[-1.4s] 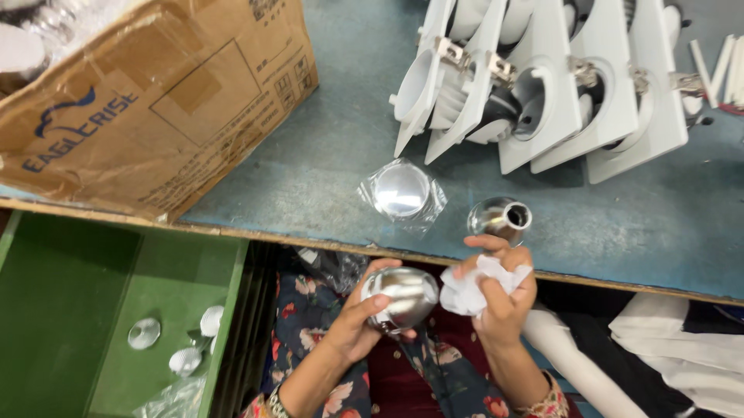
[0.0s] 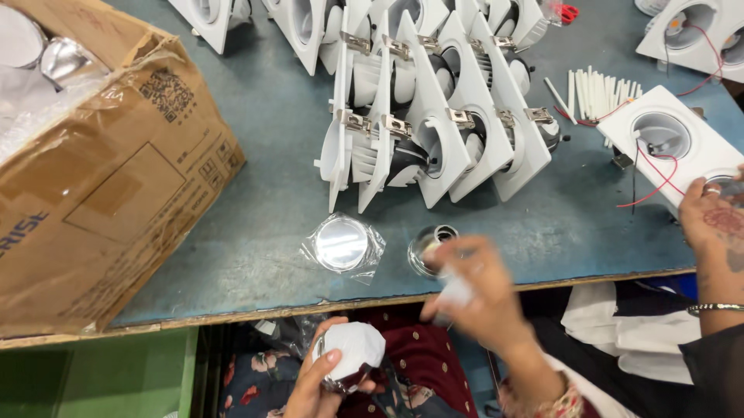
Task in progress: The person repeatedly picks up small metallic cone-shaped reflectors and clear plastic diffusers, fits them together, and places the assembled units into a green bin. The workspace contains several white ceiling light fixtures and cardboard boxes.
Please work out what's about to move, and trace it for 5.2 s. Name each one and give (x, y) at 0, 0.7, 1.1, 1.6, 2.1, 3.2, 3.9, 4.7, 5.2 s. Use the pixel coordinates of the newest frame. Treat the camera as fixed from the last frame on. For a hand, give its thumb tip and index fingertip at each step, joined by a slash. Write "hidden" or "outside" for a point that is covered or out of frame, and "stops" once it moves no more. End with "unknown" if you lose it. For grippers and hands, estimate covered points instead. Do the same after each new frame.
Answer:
stack of metallic cone reflectors: (346, 355) (339, 343) (347, 347) (355, 334) (367, 360) (349, 342) (363, 362) (373, 417) (377, 414)
metallic cone reflector: hidden (349, 342) (360, 346) (374, 331) (386, 357) (402, 318) (390, 355) (398, 417) (410, 399)
crumpled white tissue paper: (456, 293) (389, 359) (401, 367) (402, 349) (408, 372) (426, 354) (411, 379) (428, 415) outside
left hand: (339, 352)/(348, 319) (340, 343)/(333, 313) (358, 356)/(348, 311) (367, 350)/(360, 308) (378, 377)/(372, 328) (347, 345)/(350, 316) (372, 366)/(372, 326) (375, 417)/(384, 388) outside/(387, 380)
right hand: (414, 313)/(420, 255) (366, 366)/(358, 313) (367, 376)/(361, 324) (374, 372)/(368, 315) (383, 401)/(373, 340) (429, 323)/(396, 286) (381, 396)/(377, 330) outside/(385, 398) (403, 409)/(376, 379)

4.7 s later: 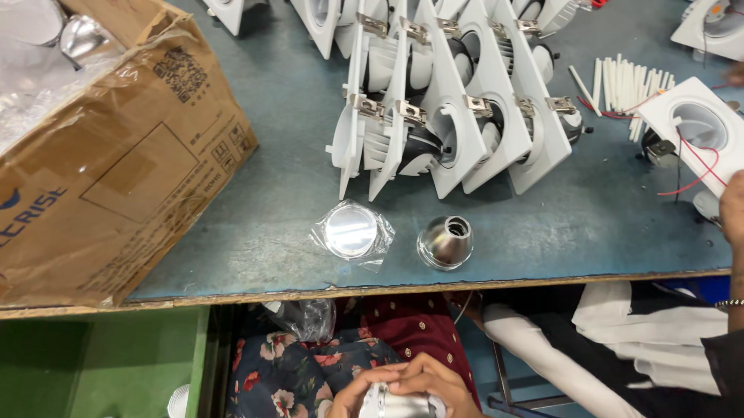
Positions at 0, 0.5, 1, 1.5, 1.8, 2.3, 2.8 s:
stack of metallic cone reflectors: (381, 404) (386, 403) (374, 402) (325, 346) (350, 343) (365, 338) (371, 331)
metallic cone reflector: (407, 406) (420, 390) (423, 394) (473, 325) (455, 233) stops
crumpled white tissue paper: (438, 408) outside (462, 380) (496, 334) (460, 334) (408, 333) (411, 342)
left hand: (384, 404)/(394, 376) outside/(398, 370) outside/(383, 367) (312, 355)/(326, 314) (334, 349)/(346, 309) (358, 340)/(373, 305) (365, 335)/(367, 297)
right hand: (408, 416)/(394, 387) (413, 400)/(386, 367) (415, 415)/(391, 370) (448, 365)/(457, 289) (445, 263)/(454, 201) (387, 354)/(392, 316) (383, 360)/(386, 298)

